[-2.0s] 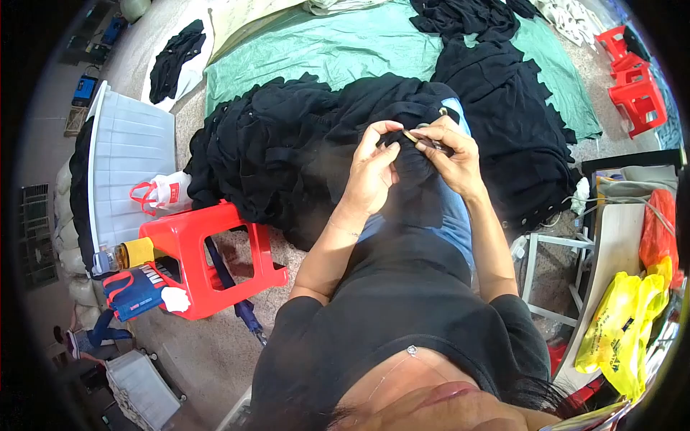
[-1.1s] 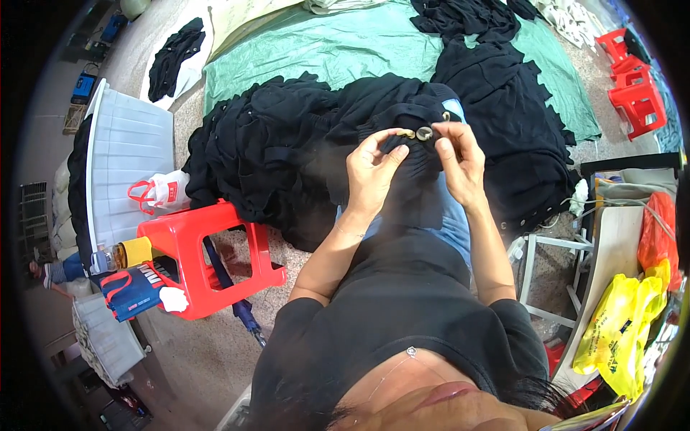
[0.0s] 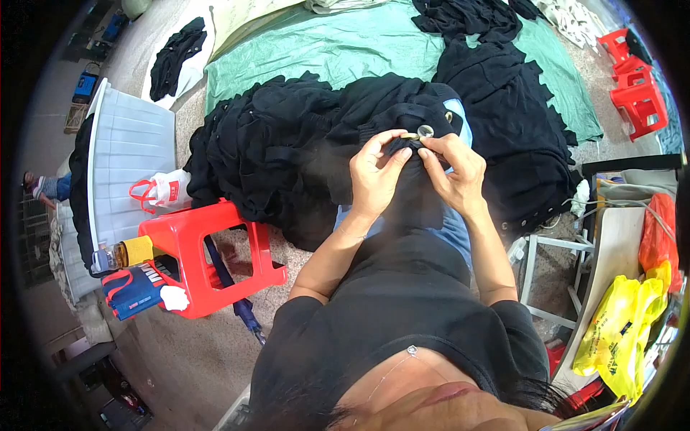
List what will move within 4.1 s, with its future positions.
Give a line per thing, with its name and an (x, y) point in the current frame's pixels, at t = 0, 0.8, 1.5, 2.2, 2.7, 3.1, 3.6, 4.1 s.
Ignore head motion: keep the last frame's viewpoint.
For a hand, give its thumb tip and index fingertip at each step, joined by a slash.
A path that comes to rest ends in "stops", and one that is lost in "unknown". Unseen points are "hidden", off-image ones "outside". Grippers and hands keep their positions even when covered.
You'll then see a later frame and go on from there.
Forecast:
black buttoned cardigan: (394, 127) (394, 127) (395, 127) (419, 145) (443, 46) (471, 73) (498, 106) (498, 106)
small dark thread snips: (433, 154) (433, 154) (454, 131) hidden hidden hidden hidden hidden
right hand: (424, 152)/(428, 143) (424, 155)/(427, 143) (459, 134)/(448, 131) (387, 159)/(380, 149) unknown

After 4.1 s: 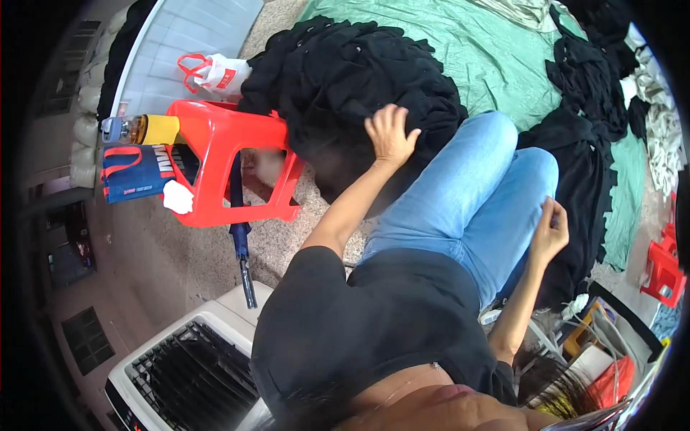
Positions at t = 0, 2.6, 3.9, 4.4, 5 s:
black buttoned cardigan: (361, 92) (549, 89) (473, 171) (456, 189) (452, 195)
small dark thread snips: hidden hidden hidden (526, 216) (508, 217)

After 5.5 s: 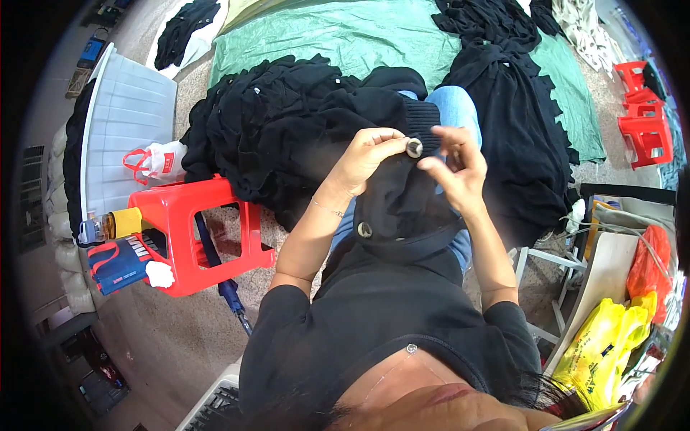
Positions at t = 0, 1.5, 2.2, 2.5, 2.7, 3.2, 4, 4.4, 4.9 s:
small dark thread snips: (444, 157) (427, 155) (421, 151) stops
right hand: (420, 161)/(432, 134) (426, 157)/(427, 148) stops

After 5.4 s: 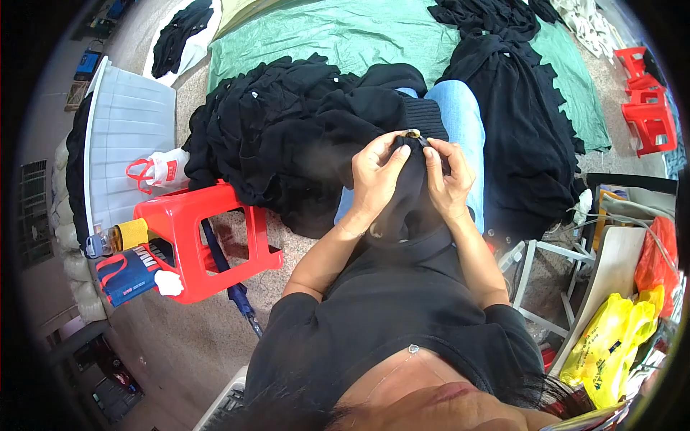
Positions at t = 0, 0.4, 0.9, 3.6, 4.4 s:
black buttoned cardigan: (405, 172) (407, 172) (412, 174) (398, 146) (409, 165)
small dark thread snips: (426, 144) (423, 144) (424, 144) (481, 125) (427, 151)
right hand: (427, 149)/(432, 142) (425, 147)/(430, 140) (425, 147)/(429, 142) (458, 115)/(461, 103) (424, 156)/(431, 141)

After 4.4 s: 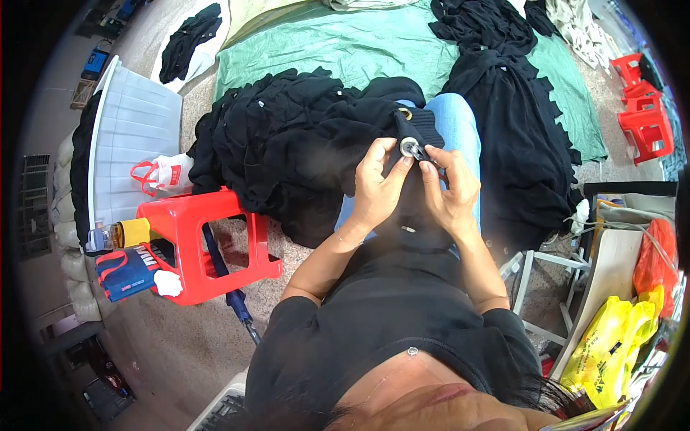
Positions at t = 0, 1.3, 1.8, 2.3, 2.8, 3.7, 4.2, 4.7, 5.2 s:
black buttoned cardigan: (408, 172) (407, 173) (403, 172) (405, 173) (407, 174) (404, 176) (404, 176) (404, 176) (416, 155)
small dark thread snips: (425, 158) (435, 158) (444, 147) (428, 157) (426, 157) (423, 157) (446, 150) (461, 136) hidden
left hand: (411, 158)/(407, 148) (403, 161)/(403, 156) (401, 158)/(405, 144) (404, 157)/(408, 145) (408, 158)/(412, 146) (404, 160)/(407, 148) (402, 159)/(407, 146) (405, 158)/(407, 140) (400, 230)/(413, 201)
right hand: (422, 164)/(429, 149) (423, 157)/(417, 143) (435, 144)/(432, 128) (426, 161)/(430, 152) (425, 160)/(430, 151) (420, 161)/(426, 153) (422, 148)/(426, 139) (446, 132)/(444, 127) (517, 116)/(519, 113)

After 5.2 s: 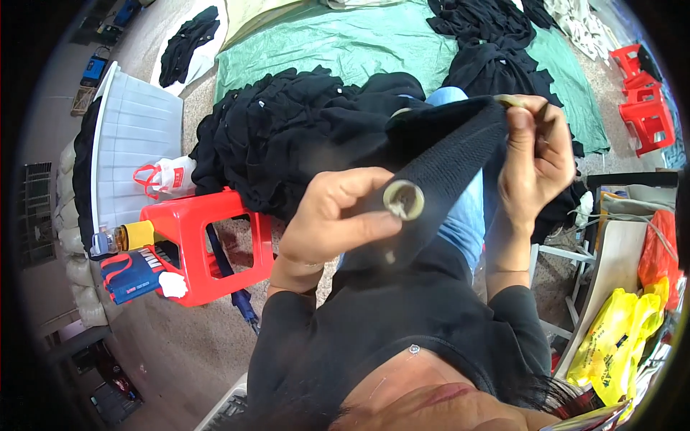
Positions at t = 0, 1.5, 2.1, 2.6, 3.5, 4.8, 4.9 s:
black buttoned cardigan: (415, 151) (415, 135) (412, 151) (414, 154) stops
small dark thread snips: hidden (455, 135) (433, 140) (427, 140) stops
left hand: (401, 226)/(413, 196) (418, 142)/(418, 123) (408, 138)/(411, 125) (411, 143)/(415, 130) (410, 144)/(406, 121) (412, 147)/(412, 129) unknown
right hand: (515, 109)/(517, 105) (430, 130)/(429, 125) (436, 144)/(440, 131) (427, 145)/(432, 134) (431, 144)/(436, 135) (427, 147)/(433, 140) (427, 146)/(433, 140)

